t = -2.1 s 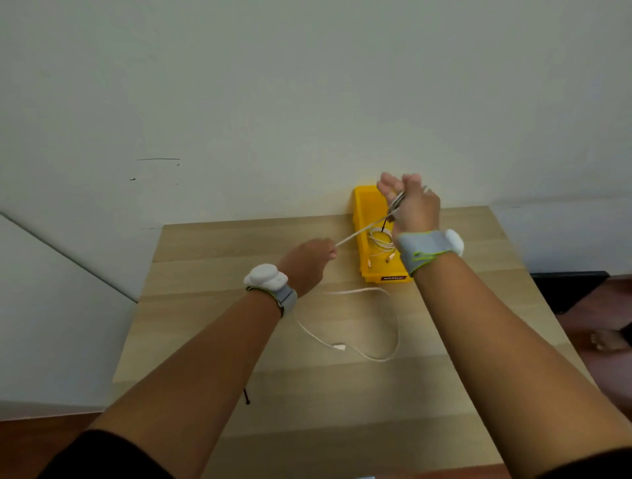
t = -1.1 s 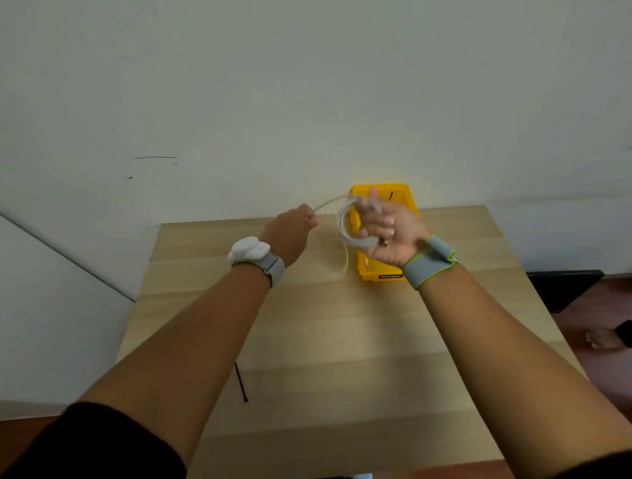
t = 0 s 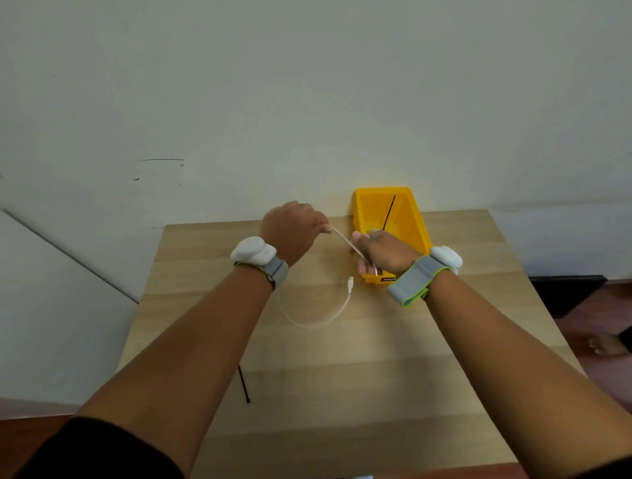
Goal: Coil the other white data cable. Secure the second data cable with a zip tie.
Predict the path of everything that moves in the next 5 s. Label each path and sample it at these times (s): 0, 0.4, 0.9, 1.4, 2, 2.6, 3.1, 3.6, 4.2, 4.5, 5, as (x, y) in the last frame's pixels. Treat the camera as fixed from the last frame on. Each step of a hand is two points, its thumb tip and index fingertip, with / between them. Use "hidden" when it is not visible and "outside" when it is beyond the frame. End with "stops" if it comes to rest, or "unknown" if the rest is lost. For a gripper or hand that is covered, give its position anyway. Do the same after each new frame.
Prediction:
white data cable: (350, 244) (389, 212) (360, 289) (382, 235) (349, 287) (337, 282) (322, 271) (245, 318) (179, 346) (181, 343) (221, 317)
black zip tie: (244, 383) (244, 383) (244, 383) (244, 383) (244, 383) (244, 383) (244, 383) (244, 383) (188, 372) (204, 369) (175, 305)
left hand: (334, 222)/(327, 220) (337, 266)/(330, 275) (316, 238)/(316, 241) (341, 268)/(340, 262) (327, 263)/(325, 263) (322, 259)/(325, 268) (305, 245)/(306, 256) (226, 292)/(232, 300) (159, 319)/(159, 338) (161, 318)/(162, 334) (194, 294)/(201, 299)
right hand: (352, 232)/(350, 259) (409, 177)/(393, 181) (348, 256)/(356, 288) (404, 218)/(399, 225) (340, 261)/(338, 281) (336, 266)/(336, 274) (324, 252)/(326, 252) (244, 301)/(246, 303) (251, 376)/(238, 376) (251, 376)/(249, 372) (262, 271)/(263, 272)

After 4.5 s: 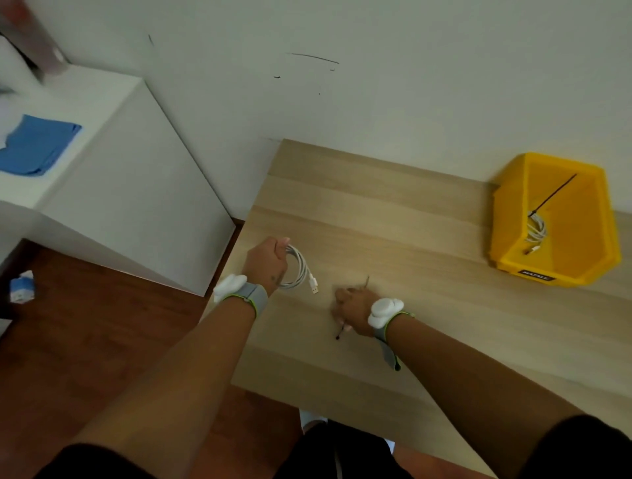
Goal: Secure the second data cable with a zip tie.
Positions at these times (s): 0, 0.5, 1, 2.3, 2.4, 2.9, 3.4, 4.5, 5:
white data cable: (296, 268) (345, 256) (442, 247) (462, 246) (465, 248) (459, 251) (450, 229) (444, 260) (441, 256)
black zip tie: (351, 311) (486, 256) outside outside outside outside outside outside hidden
left hand: (284, 236)/(279, 252) (327, 223)/(328, 230) (425, 208)/(412, 229) (452, 206)/(452, 224) (460, 207)/(455, 221) (469, 224)/(466, 227) (438, 202)/(457, 212) (456, 228)/(454, 247) (469, 223)/(463, 237)
right hand: (346, 320)/(343, 315) (408, 222)/(415, 223) (490, 190)/(507, 193) (468, 219)/(474, 230) (479, 210)/(486, 232) (480, 204)/(480, 213) (449, 246)/(452, 238) (486, 222)/(500, 225) (473, 220)/(476, 222)

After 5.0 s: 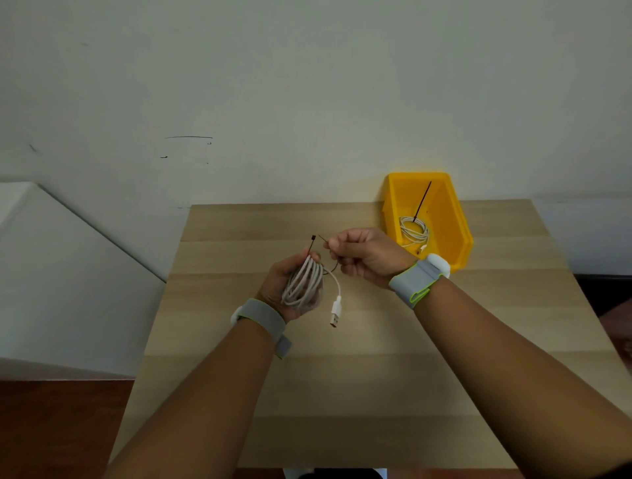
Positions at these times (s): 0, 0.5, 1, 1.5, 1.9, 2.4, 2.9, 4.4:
white data cable: (305, 282) (302, 284) (304, 283) (307, 286) (310, 291) (322, 291) (339, 279) (355, 268)
black zip tie: (329, 270) (326, 268) (327, 267) (334, 272) (338, 271) (334, 266) (335, 246) (360, 238)
left hand: (316, 250)/(321, 261) (314, 250)/(318, 261) (314, 251)/(319, 261) (322, 254)/(326, 268) (330, 262)/(331, 275) (332, 261)/(329, 270) (330, 254)/(322, 262) (354, 241)/(353, 245)
right hand: (328, 245)/(328, 246) (321, 243)/(321, 244) (322, 244)/(323, 245) (328, 249)/(331, 252) (330, 249)/(333, 249) (335, 248)/(337, 250) (347, 238)/(347, 241) (379, 209)/(375, 218)

